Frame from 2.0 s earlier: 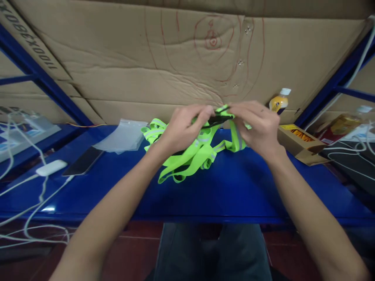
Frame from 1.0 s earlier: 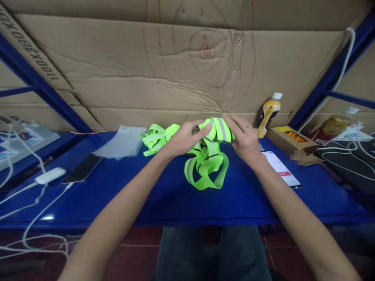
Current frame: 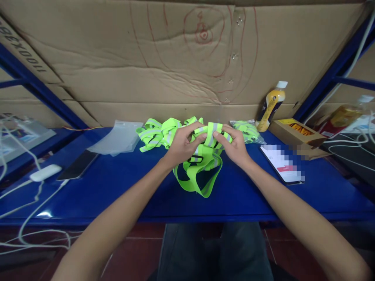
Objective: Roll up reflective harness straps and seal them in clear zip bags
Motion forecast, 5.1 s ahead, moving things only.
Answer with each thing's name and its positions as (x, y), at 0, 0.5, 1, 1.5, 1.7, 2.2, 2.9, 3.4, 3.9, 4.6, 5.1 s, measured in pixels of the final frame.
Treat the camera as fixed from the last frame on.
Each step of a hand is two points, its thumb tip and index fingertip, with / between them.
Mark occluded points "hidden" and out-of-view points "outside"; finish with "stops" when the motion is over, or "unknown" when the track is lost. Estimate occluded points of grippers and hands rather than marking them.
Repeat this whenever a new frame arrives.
neon green reflective harness with black buckle: (204, 152) (208, 152) (213, 144) (205, 140) (207, 140) (210, 140) (206, 138) (218, 147) (213, 143) (205, 144) (202, 145)
left hand: (210, 136)/(208, 133) (219, 142)/(214, 129) (223, 134)/(214, 135) (214, 132)/(203, 115) (212, 130)/(204, 114) (212, 128)/(207, 115) unknown
right hand: (212, 132)/(217, 140) (223, 128)/(227, 137) (230, 126)/(228, 135) (212, 131)/(210, 123) (208, 134)/(211, 123) (215, 136)/(215, 133) (207, 146)/(202, 124) (213, 151)/(210, 142) (207, 151)/(212, 136) (200, 142)/(200, 145) (198, 140)/(198, 148)

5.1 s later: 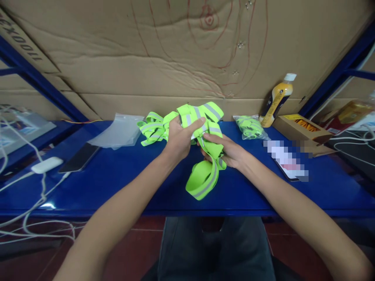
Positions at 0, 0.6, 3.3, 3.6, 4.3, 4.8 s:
neon green reflective harness with black buckle: (205, 139) (212, 143) (210, 133) (210, 136) (207, 135) (209, 126)
left hand: (209, 116)/(199, 118) (200, 127)/(207, 118) (214, 121)/(208, 119) (215, 124)/(208, 121) (204, 120)/(184, 113) (211, 131)/(206, 112)
right hand: (202, 134)/(201, 143) (219, 119)/(199, 131) (207, 129)/(206, 133) (207, 128)/(207, 134) (221, 123)/(200, 137) (208, 139)/(207, 137)

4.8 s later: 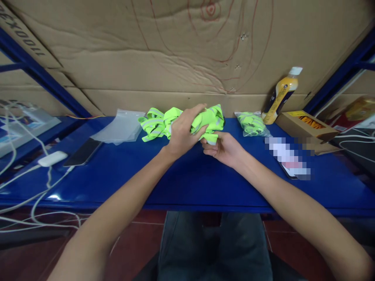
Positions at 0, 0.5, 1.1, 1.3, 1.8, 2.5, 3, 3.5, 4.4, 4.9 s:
neon green reflective harness with black buckle: (209, 122) (211, 126) (209, 133) (209, 136) (211, 139) (213, 137) (208, 140) (208, 139) (211, 140) (213, 133)
left hand: (211, 127)/(206, 108) (214, 148)/(214, 118) (216, 126)/(211, 121) (220, 135)/(210, 136) (224, 136)/(219, 129) (220, 129)/(212, 123) (216, 131)/(215, 129) (203, 121)/(205, 128) (195, 120)/(209, 120) (177, 98)/(196, 105)
right hand: (208, 135)/(207, 133) (227, 111)/(207, 124) (223, 117)/(215, 118) (216, 122)/(215, 138) (218, 119)/(213, 133) (229, 111)/(223, 109) (219, 119)/(218, 137) (204, 130)/(207, 116) (202, 141)/(205, 125) (207, 133)/(213, 120)

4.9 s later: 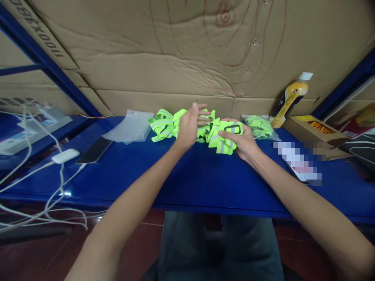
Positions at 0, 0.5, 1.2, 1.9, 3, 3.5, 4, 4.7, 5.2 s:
neon green reflective harness with black buckle: (224, 135) (227, 132) (228, 131) (242, 125) (232, 132) (237, 131) (241, 127) (236, 132) (232, 138)
clear zip bag: hidden (135, 122) (129, 115) (210, 127) (190, 121) (195, 124) (197, 128) (195, 133) (192, 138)
loose neon green reflective harness: (162, 125) (162, 125) (154, 124) (159, 125) stops
left hand: (191, 99)/(207, 107) (153, 127)/(146, 125) (129, 121)/(129, 120) (206, 138)/(206, 133) (209, 131)/(210, 135) (220, 130)/(219, 134) (229, 133)/(226, 134) (220, 145)/(223, 120) (218, 149)/(224, 134)
right hand: (219, 134)/(224, 122) (221, 130)/(228, 119) (223, 129)/(229, 118) (240, 119)/(247, 114) (229, 129)/(231, 119) (230, 129)/(234, 118) (233, 125)/(239, 114) (228, 133)/(232, 120) (225, 140)/(227, 130)

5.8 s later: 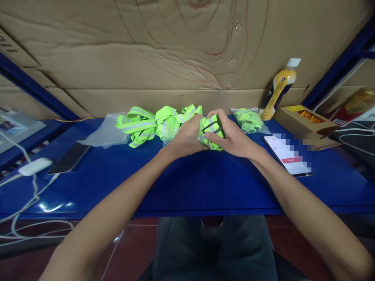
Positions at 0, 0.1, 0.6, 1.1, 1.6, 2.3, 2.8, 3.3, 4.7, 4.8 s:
neon green reflective harness with black buckle: (211, 131) (212, 131) (212, 138) (212, 131) (208, 134) (202, 130) (198, 135) (195, 141) (213, 140) (213, 141)
clear zip bag: (179, 137) (178, 136) (183, 145) (179, 134) (181, 134) (185, 130) (187, 138) (198, 138) (212, 137) (212, 137)
left hand: (210, 145)/(206, 126) (208, 145)/(205, 124) (206, 151)/(212, 122) (209, 138)/(209, 117) (212, 146)/(206, 124) (208, 141)/(204, 113) (208, 141)/(214, 119) (212, 148)/(201, 129) (219, 125)/(214, 125) (218, 125)/(213, 125)
right hand: (206, 135)/(207, 121) (206, 133)/(205, 121) (201, 140)/(212, 134) (205, 126)/(211, 125) (203, 136)/(199, 130) (203, 131)/(200, 120) (205, 142)/(201, 141) (204, 140)/(203, 136) (216, 121)/(215, 118) (215, 121)/(214, 118)

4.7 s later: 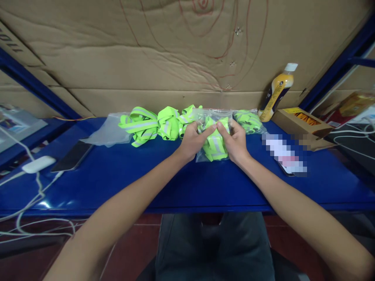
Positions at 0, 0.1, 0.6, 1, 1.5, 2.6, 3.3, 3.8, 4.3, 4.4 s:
neon green reflective harness with black buckle: (214, 140) (214, 140) (214, 139) (215, 138) (211, 139) (203, 142) (208, 149) (211, 153) stops
clear zip bag: (213, 137) (213, 137) (214, 136) (215, 134) (212, 133) (203, 138) (207, 145) (210, 150) stops
left hand: (221, 125)/(215, 125) (219, 125)/(214, 125) (218, 122)/(204, 134) (212, 116)/(205, 129) (208, 111)/(204, 124) (196, 103)/(193, 115) (209, 117)/(204, 119) (215, 124)/(211, 124) stops
right hand: (218, 121)/(216, 119) (217, 122)/(215, 118) (219, 121)/(220, 125) (221, 121)/(222, 123) (208, 127)/(208, 132) (223, 118)/(224, 124) (219, 120)/(220, 124) (216, 124)/(219, 128) stops

